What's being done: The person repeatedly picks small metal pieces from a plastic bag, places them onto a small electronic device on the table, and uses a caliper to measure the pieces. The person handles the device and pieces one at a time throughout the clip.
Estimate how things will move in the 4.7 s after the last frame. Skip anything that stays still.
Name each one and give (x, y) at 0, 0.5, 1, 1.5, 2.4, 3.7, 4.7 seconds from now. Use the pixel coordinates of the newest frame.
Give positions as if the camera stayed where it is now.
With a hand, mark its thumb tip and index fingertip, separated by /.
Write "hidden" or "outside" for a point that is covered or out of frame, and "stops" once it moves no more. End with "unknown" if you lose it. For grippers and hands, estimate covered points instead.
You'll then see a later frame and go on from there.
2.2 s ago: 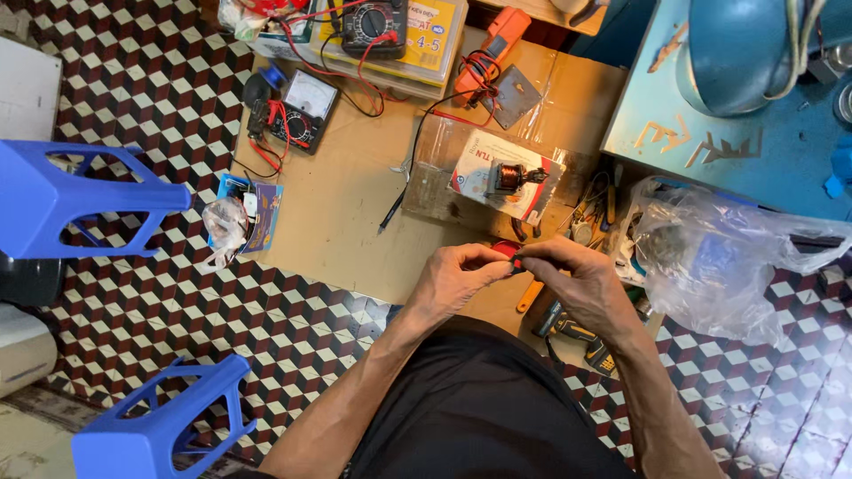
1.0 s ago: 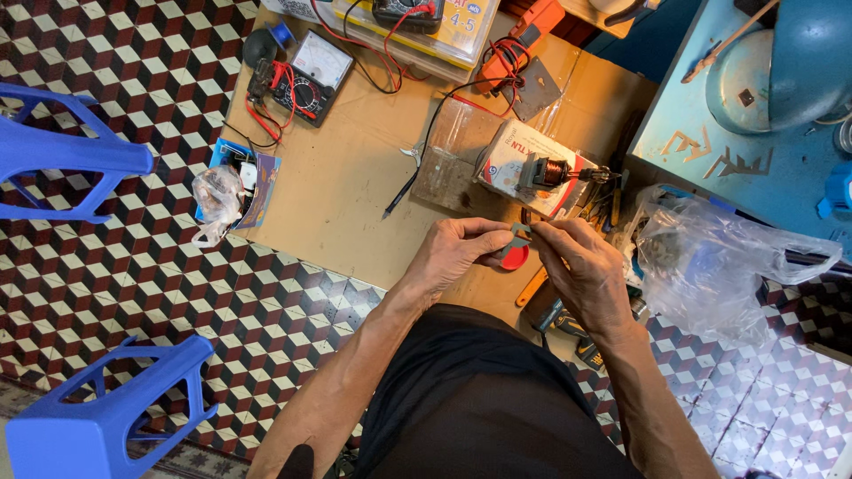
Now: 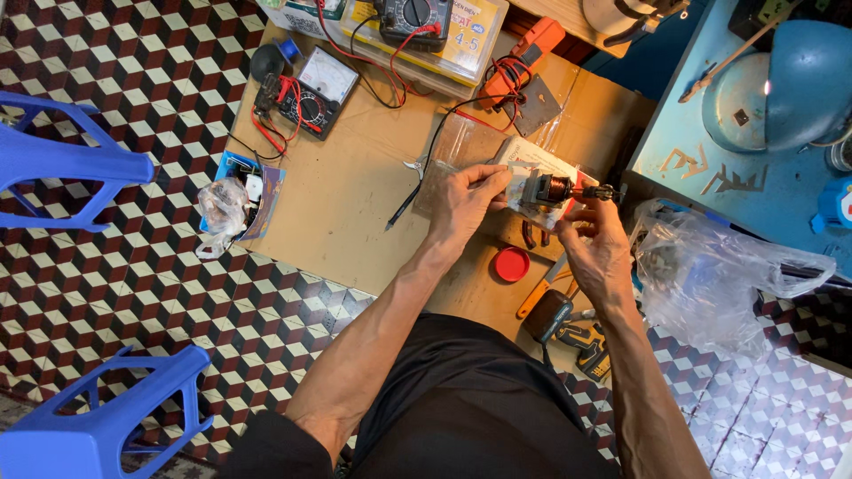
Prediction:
E-shaped metal plate: (718, 178) (718, 178) (718, 178) (718, 178) hidden (625, 248) (623, 250)
left hand: (505, 173)/(508, 172) (527, 178)/(528, 173) (526, 204)/(525, 168) (525, 221)/(516, 159) (554, 299)/(556, 257) (620, 260)/(620, 246) (623, 268)/(616, 247)
right hand: (562, 221)/(578, 189) (543, 214)/(570, 171) (539, 212)/(564, 179) (550, 215)/(569, 178) (684, 200)/(713, 174) (621, 263)/(616, 251) (622, 261)/(610, 249)

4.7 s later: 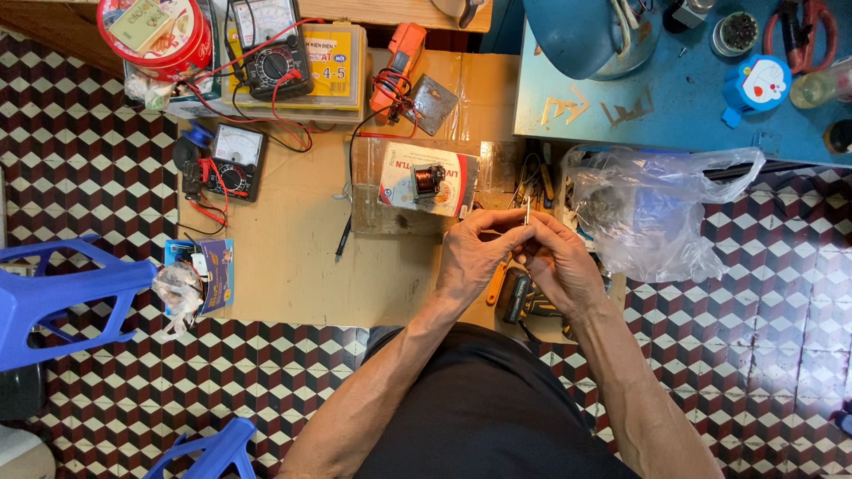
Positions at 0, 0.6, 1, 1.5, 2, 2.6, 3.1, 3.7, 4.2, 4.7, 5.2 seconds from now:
E-shaped metal plate: (527, 213) (505, 250) (493, 237) (475, 221) (444, 183) (439, 183) (436, 181) hidden hidden hidden hidden
left hand: (526, 231)/(522, 211) (499, 249)/(496, 226) (466, 238)/(471, 236) (450, 234)/(456, 226) (420, 213)/(401, 153) (411, 204)/(409, 158) (415, 204)/(412, 158) (415, 201)/(414, 161) (424, 255)/(421, 245) (530, 273)/(526, 262) (618, 201)/(607, 188)
right hand: (536, 222)/(523, 215) (516, 249)/(506, 249) (522, 228)/(507, 223) (493, 222)/(487, 219) (457, 181)/(451, 181) (449, 181)/(444, 176) (445, 197)/(441, 174) (450, 204)/(452, 173) (664, 125)/(654, 127) (588, 223)/(601, 218) (545, 245)/(550, 231)

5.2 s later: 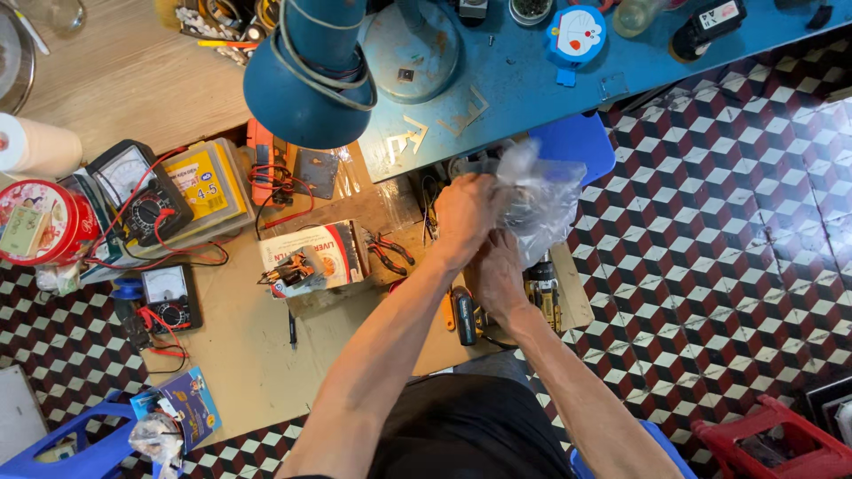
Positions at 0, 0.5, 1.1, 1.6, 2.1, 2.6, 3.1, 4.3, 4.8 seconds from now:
clear plastic bag: (535, 202) (533, 209) (531, 222) (532, 218) (533, 217) (529, 210) (523, 212) (519, 205) (514, 191)
left hand: (510, 193)/(498, 184) (530, 227)/(509, 175) (459, 195)/(448, 160) (460, 191)/(447, 155) (491, 210)/(488, 172) (480, 210)/(469, 174) (462, 201)/(447, 166) (444, 183)/(445, 169) (437, 165)/(445, 153)
right hand: (470, 258)/(469, 242) (466, 260)/(470, 239) (507, 226)/(508, 225) (474, 217)/(492, 183) (491, 187)/(498, 161) (480, 178)/(496, 152) (468, 191)/(481, 160) (520, 187)/(525, 172) (546, 176)/(552, 147)

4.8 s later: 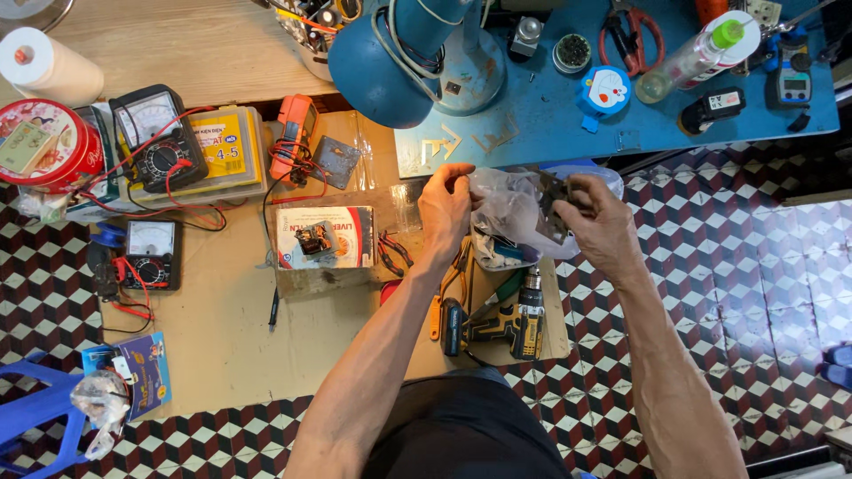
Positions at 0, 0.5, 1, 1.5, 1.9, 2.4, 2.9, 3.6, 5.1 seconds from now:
clear plastic bag: (530, 213) (522, 226) (548, 198) stops
bunch of E-shaped metal plates: (556, 202) (572, 150) (492, 130) (490, 125) (484, 136) stops
E-shaped metal plate: hidden hidden hidden hidden hidden (496, 135) (446, 264) (442, 285) (419, 298)
left hand: (462, 175)/(471, 167) (485, 245)/(489, 239) (471, 244)/(475, 230) (454, 273)/(453, 255) (430, 298)/(427, 280) (417, 306)/(421, 289) (408, 262)/(426, 249) (414, 287)/(429, 265) (415, 311)/(415, 279)
right hand: (559, 206)/(568, 182) (580, 153)/(588, 139) (516, 107)/(519, 105) (482, 155)/(495, 138) (481, 147)/(494, 131) (499, 123)/(497, 124) (467, 257)/(460, 266) (457, 278)/(451, 275) (427, 299)/(424, 295)

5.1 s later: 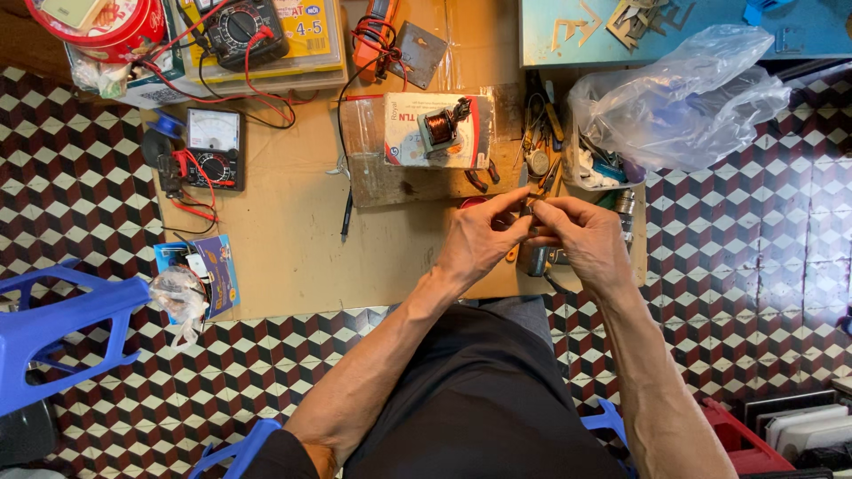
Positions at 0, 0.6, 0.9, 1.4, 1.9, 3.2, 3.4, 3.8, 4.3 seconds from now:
E-shaped metal plate: (530, 208) (533, 205) (536, 207) (494, 234) (505, 213) (501, 211) (505, 212) (522, 217) (517, 216)
orange-handled knife: (519, 197) (519, 197) (519, 197) (519, 197) (520, 201) (538, 270) (528, 271) (534, 278) (543, 275)
left hand: (525, 221)/(522, 189) (530, 222)/(524, 216) (534, 226)/(528, 215) (483, 233)/(483, 230) (488, 214)/(499, 209) (491, 209)/(499, 196) (491, 209)/(499, 196) (508, 216)/(523, 208) (501, 212)/(514, 208)
right hand: (544, 207)/(534, 205) (537, 210)/(535, 212) (539, 210)/(539, 214) (507, 237)/(495, 238) (507, 198)/(521, 189) (523, 236)/(509, 212) (518, 231)/(504, 210) (523, 232)/(508, 217) (525, 233)/(520, 211)

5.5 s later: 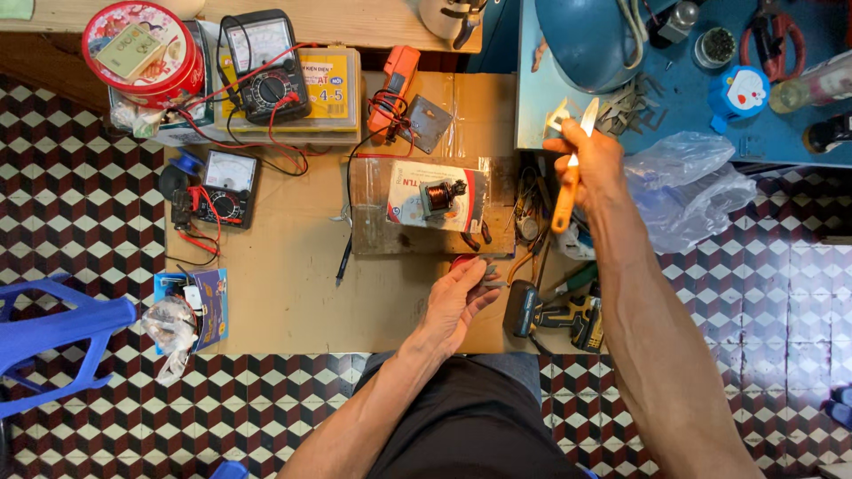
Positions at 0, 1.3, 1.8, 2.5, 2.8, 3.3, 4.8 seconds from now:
E-shaped metal plate: (487, 277) (477, 263) (483, 263) (497, 283) (494, 272) stops
orange-handled knife: (574, 165) (499, 348) (516, 338) (543, 303) (544, 325) (503, 338) (504, 336)
right hand: (568, 127)/(561, 135) (496, 298)/(484, 272) (519, 283)/(505, 273) (518, 271)/(518, 258) (542, 285)/(523, 276) (503, 295)/(486, 303) (502, 294)/(486, 307)

